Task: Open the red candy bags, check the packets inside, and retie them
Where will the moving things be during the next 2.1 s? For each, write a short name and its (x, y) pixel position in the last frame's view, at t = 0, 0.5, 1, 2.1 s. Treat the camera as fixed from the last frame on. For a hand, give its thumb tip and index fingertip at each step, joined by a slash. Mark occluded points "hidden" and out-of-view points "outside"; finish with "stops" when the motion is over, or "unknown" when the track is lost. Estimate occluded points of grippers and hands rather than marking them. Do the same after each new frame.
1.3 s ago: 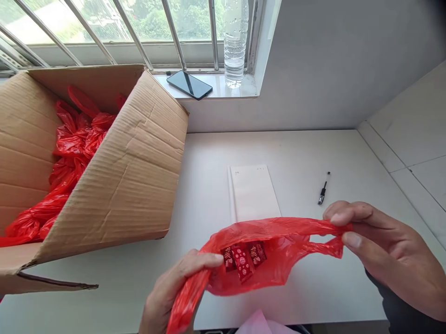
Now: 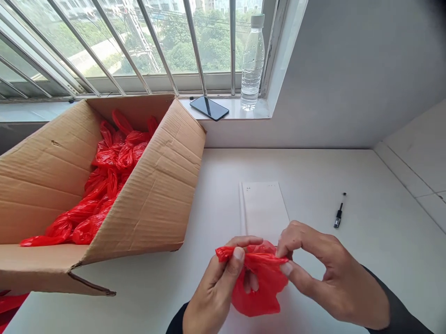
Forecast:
red plastic candy bag: (256, 280) (257, 278) (259, 291) (250, 301)
left hand: (243, 252)/(262, 248) (251, 283)/(265, 292) (245, 279)/(253, 279) (265, 331)/(247, 279)
right hand: (285, 266)/(281, 268) (265, 248)/(251, 253) (256, 265)/(252, 268) (263, 287)/(253, 262)

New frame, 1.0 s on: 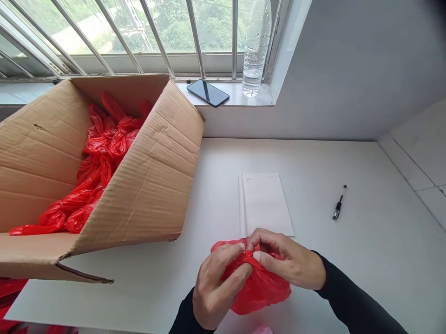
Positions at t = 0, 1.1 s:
red plastic candy bag: (256, 280) (246, 289)
left hand: (242, 269)/(251, 269) (261, 316)/(245, 268)
right hand: (254, 256)/(249, 258) (259, 275)/(251, 252)

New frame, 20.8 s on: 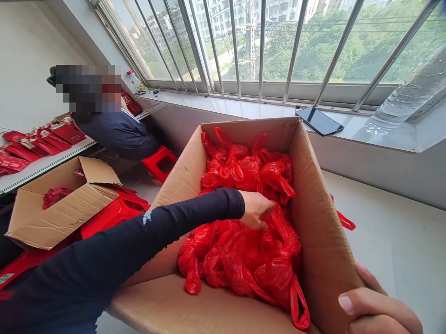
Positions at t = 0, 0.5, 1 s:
left hand: (260, 228)/(264, 219) (248, 253)/(250, 250) (266, 222)/(281, 232)

